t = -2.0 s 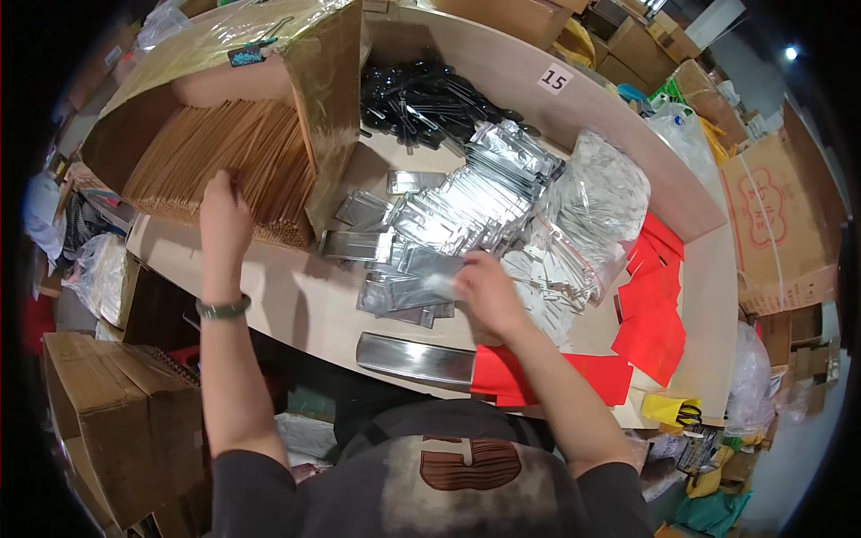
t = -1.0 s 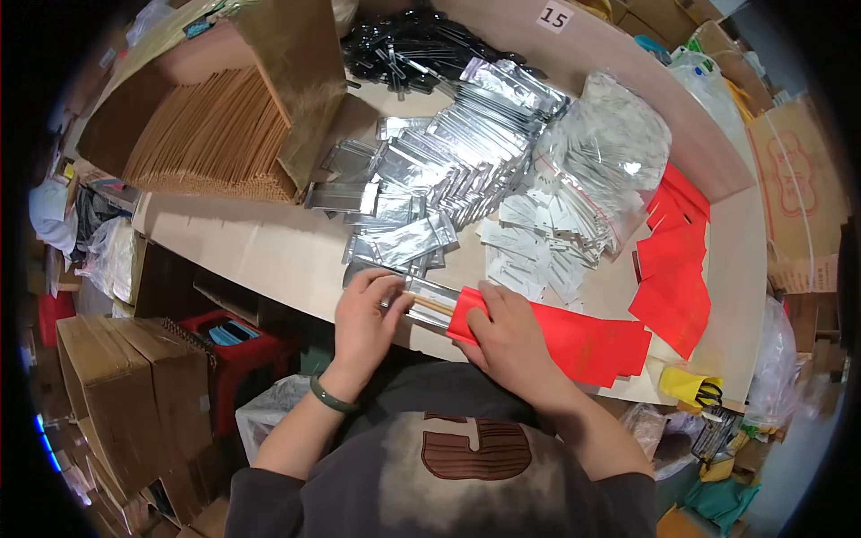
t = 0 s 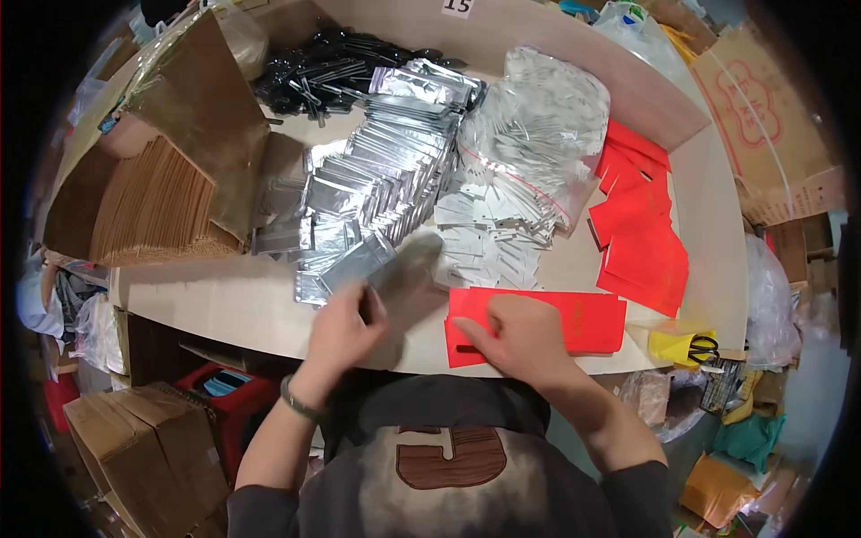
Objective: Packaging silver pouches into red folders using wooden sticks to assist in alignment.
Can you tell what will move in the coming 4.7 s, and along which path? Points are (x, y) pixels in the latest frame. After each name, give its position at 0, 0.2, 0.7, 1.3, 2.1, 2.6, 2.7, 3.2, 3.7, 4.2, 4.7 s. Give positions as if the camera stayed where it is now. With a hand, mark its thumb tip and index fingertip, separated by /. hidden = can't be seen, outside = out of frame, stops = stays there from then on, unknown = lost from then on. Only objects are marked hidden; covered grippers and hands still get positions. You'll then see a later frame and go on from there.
metal guide scoop: (401, 276) (405, 277) (419, 329) (420, 323) (331, 332) (331, 332) (331, 332) (331, 332) (331, 332) (476, 319) (470, 298)
pair of wooden chopsticks: hidden hidden hidden hidden hidden (229, 259) (342, 328) hidden hidden hidden hidden
red paper sleeve: (552, 323) (557, 323) (558, 321) (561, 318) (529, 317) (529, 317) (520, 318) (515, 323) (555, 319) (658, 241) (658, 241)
red paper sleeve: hidden hidden hidden hidden hidden hidden hidden hidden hidden (506, 324) (519, 335)
left hand: (386, 321)/(374, 295) (381, 323)/(367, 293) (390, 360)/(389, 322) (389, 354)/(390, 312) (203, 213)/(202, 210) (220, 300)/(227, 298) (270, 335)/(273, 333) (410, 351)/(393, 299) (399, 345)/(392, 278) (455, 372)/(454, 342) (461, 358)/(449, 337)
right hand: (461, 331)/(493, 320) (465, 324)/(496, 329) (473, 323)/(488, 325) (471, 314)/(484, 314) (371, 267)/(368, 259) (407, 343)/(405, 317) (426, 353)/(426, 324) (421, 347)/(409, 310) (445, 336)/(421, 303) (534, 349)/(526, 290) (548, 351)/(549, 306)

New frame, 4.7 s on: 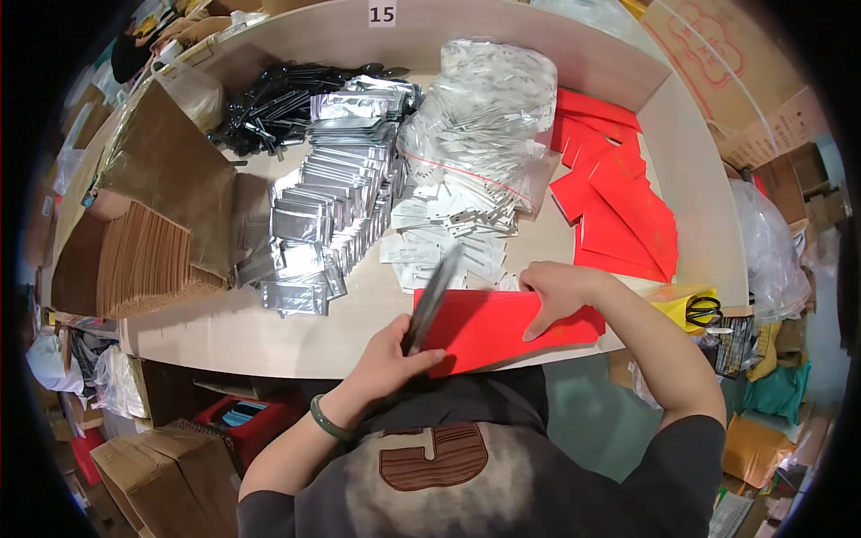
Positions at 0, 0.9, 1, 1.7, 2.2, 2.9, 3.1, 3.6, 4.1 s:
metal guide scoop: (432, 299) (430, 377) (438, 379) (366, 308) (337, 348) (313, 350) stops
pair of wooden chopsticks: hidden hidden hidden hidden hidden hidden hidden (278, 321) (347, 322)
red paper sleeve: (498, 327) (501, 309) (506, 303) (513, 302) (495, 309) (495, 309) (495, 309) (490, 307) (485, 315)
left hand: (438, 358)/(425, 339) (402, 365)/(406, 349) (408, 366)/(414, 348) (370, 356)/(353, 325) (349, 338)/(327, 287) (188, 263)/(183, 265) (188, 267)/(181, 253) (233, 354)/(238, 352) (340, 334)/(330, 319)
right hand: (530, 338)/(528, 292) (537, 344)/(529, 314) (529, 344)/(528, 313) (420, 333)/(449, 322) (420, 291)/(433, 285) (329, 266)/(330, 258) (319, 281)/(315, 273) (403, 363)/(400, 340) (395, 355)/(386, 329)

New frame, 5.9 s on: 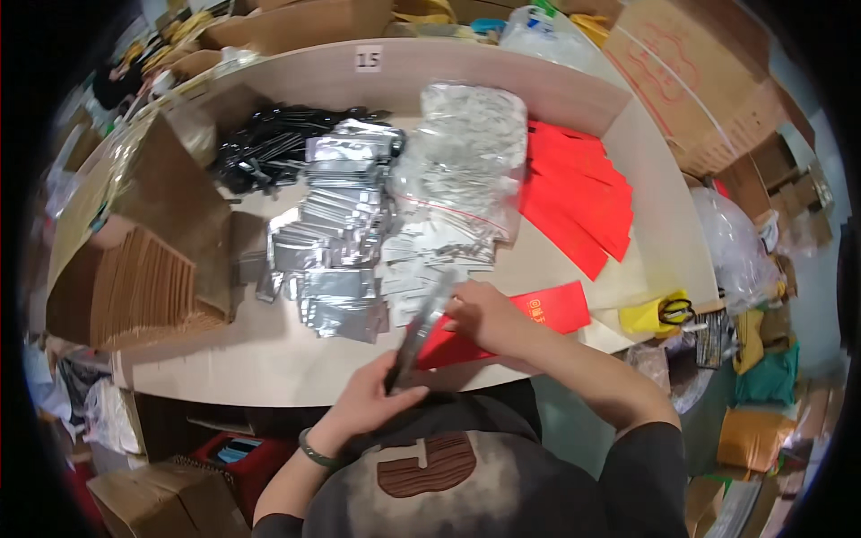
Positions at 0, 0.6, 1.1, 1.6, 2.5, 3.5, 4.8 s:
metal guide scoop: (421, 330) (370, 335) (377, 352) (319, 365) (319, 365) (319, 365) (390, 339)
red paper sleeve: (525, 317) (497, 308) (512, 310) (461, 328) (461, 328) (479, 322) (573, 183)
left hand: (420, 398)/(407, 373) (368, 375)/(345, 365) (356, 391)/(340, 356) (176, 301)/(169, 300) (242, 389)/(239, 380) (372, 372)/(348, 333) (370, 386)/(356, 350)
right hand: (451, 336)/(439, 315) (407, 353)/(433, 340) (404, 335)/(416, 333) (451, 277)/(454, 270) (341, 313)/(337, 312) (386, 367)/(370, 345) (422, 336)/(438, 333)

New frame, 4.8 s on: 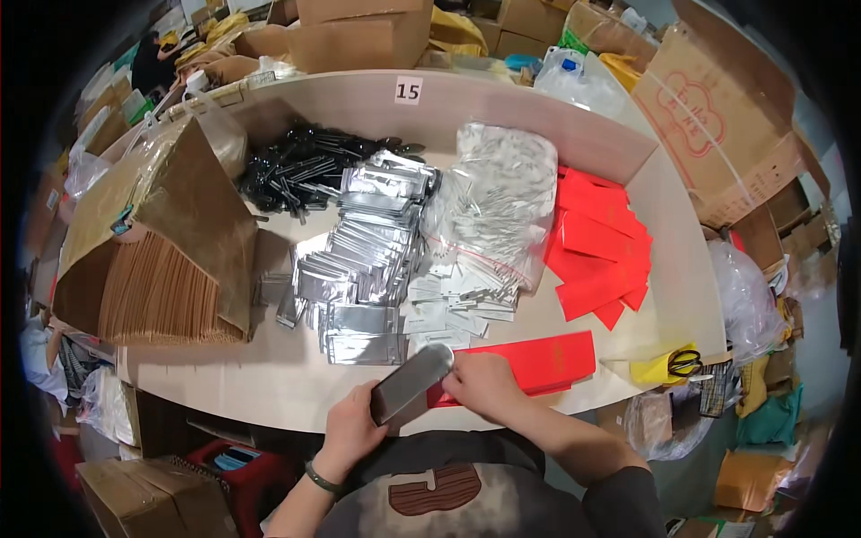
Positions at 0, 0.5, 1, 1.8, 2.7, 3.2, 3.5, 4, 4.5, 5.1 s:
metal guide scoop: (412, 381) (377, 396) (350, 401) (350, 401) (350, 401) (439, 373) (408, 366) (390, 404) (385, 401) (355, 406)
silver pouch: hidden hidden hidden (360, 367) (383, 389) hidden hidden hidden hidden hidden
red paper sleeve: (527, 364) (491, 375) (491, 375) (491, 375) (504, 376) (483, 379) (620, 303) (620, 303) (626, 309) (627, 246)
red paper sleeve: hidden hidden hidden hidden hidden hidden (523, 368) (502, 363) (498, 375) (528, 370)
left hand: (386, 422)/(376, 386) (330, 377)/(327, 346) (211, 310)/(212, 306) (211, 363)/(213, 358) (394, 396)/(374, 371) (430, 424)/(423, 392) (404, 418)/(389, 398) (380, 430)/(376, 388) (391, 423)/(375, 383) (474, 411)/(467, 343)
right hand: (444, 380)/(459, 378) (462, 321)/(474, 312) (375, 336)/(378, 332) (380, 385)/(375, 378) (416, 405)/(405, 384) (495, 376)/(497, 354) (440, 396)/(457, 385) (416, 394)/(426, 388) (589, 285)/(591, 270) (600, 275)/(616, 244)

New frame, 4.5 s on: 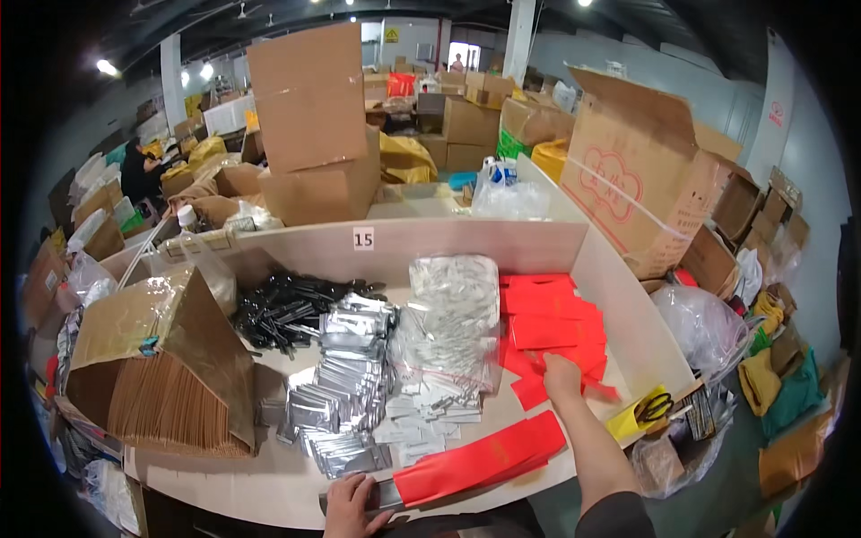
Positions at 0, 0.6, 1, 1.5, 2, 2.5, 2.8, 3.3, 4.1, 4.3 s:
metal guide scoop: (379, 495) (352, 500) (352, 500) (352, 500) (352, 500) (352, 500) (352, 500) (352, 500) (394, 485) (418, 468)
pair of wooden chopsticks: hidden hidden hidden hidden hidden (204, 420) (313, 467) (381, 494) hidden hidden
silver pouch: hidden hidden hidden hidden hidden hidden (353, 482) (376, 488) hidden hidden
red paper sleeve: (581, 378) (568, 324) hidden hidden hidden hidden hidden hidden hidden hidden
red paper sleeve: (478, 461) (497, 451) (472, 458) (422, 489) (422, 489) (422, 489) (422, 489) (434, 488) (486, 458) hidden
left hand: (389, 515)/(369, 482) (460, 494)/(442, 439) (464, 493)/(453, 442) (221, 427)/(213, 421) (227, 421)/(223, 415) (232, 471)/(232, 466) (302, 503)/(301, 499) (366, 500)/(359, 495) (384, 505)/(370, 485) (422, 512)/(413, 489)
right hand: (551, 366)/(550, 353) (558, 355)/(565, 323) (445, 410)/(451, 402) (424, 428)/(425, 418) (380, 460)/(381, 456) (371, 461)/(373, 459) (375, 480)/(369, 474) (408, 504)/(402, 490) (435, 484)/(439, 469) (475, 479)/(472, 460)

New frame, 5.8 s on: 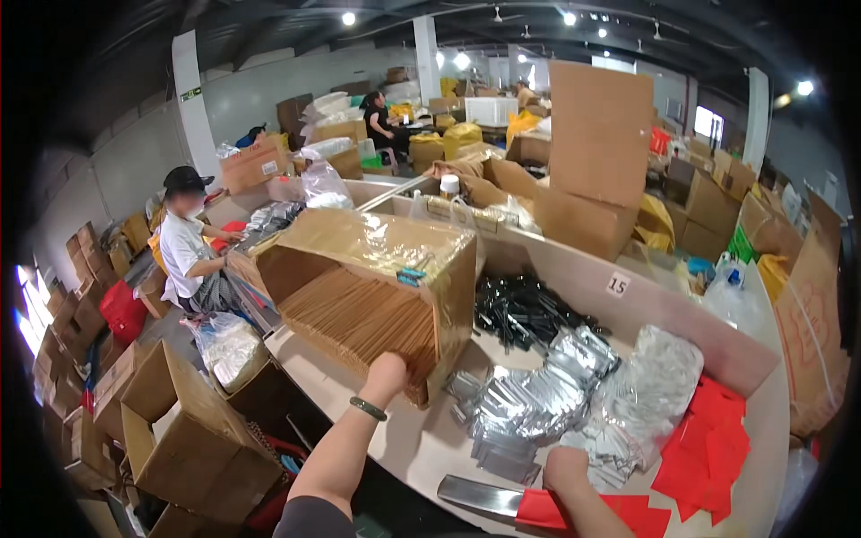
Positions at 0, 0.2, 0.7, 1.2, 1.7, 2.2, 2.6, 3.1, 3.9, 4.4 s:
metal guide scoop: (480, 496) (480, 496) (480, 496) (480, 496) (480, 496) (480, 496) (480, 496) (480, 496) (564, 515) (525, 496)
pair of wooden chopsticks: hidden hidden hidden (484, 438) (501, 437) (498, 440) (474, 441) (489, 494) hidden hidden
silver pouch: hidden hidden hidden (503, 455) (502, 460) (497, 463) (469, 488) (500, 491) hidden hidden
red paper sleeve: (592, 512) (592, 512) (592, 512) (592, 512) (592, 512) (592, 512) (592, 512) (592, 520) (561, 506) hidden
red paper sleeve: hidden hidden hidden hidden hidden hidden hidden hidden (640, 521) (611, 513)
left hand: (405, 372)/(402, 370) (402, 367)/(405, 363) (392, 369)/(395, 359) (445, 470)/(446, 463) (463, 473)/(465, 463) (461, 474)/(463, 466) (426, 461)/(428, 463) (491, 493)/(492, 487) outside/(539, 525) (482, 518)/(494, 490)
right hand: (547, 470)/(553, 469) (559, 460)/(565, 461) (556, 465)/(565, 459) (528, 458)/(528, 454) (513, 473)/(515, 472) (510, 475)/(509, 472) (480, 498)/(487, 479) (511, 518)/(524, 498) (563, 535)/(559, 522) (550, 507)/(559, 511)

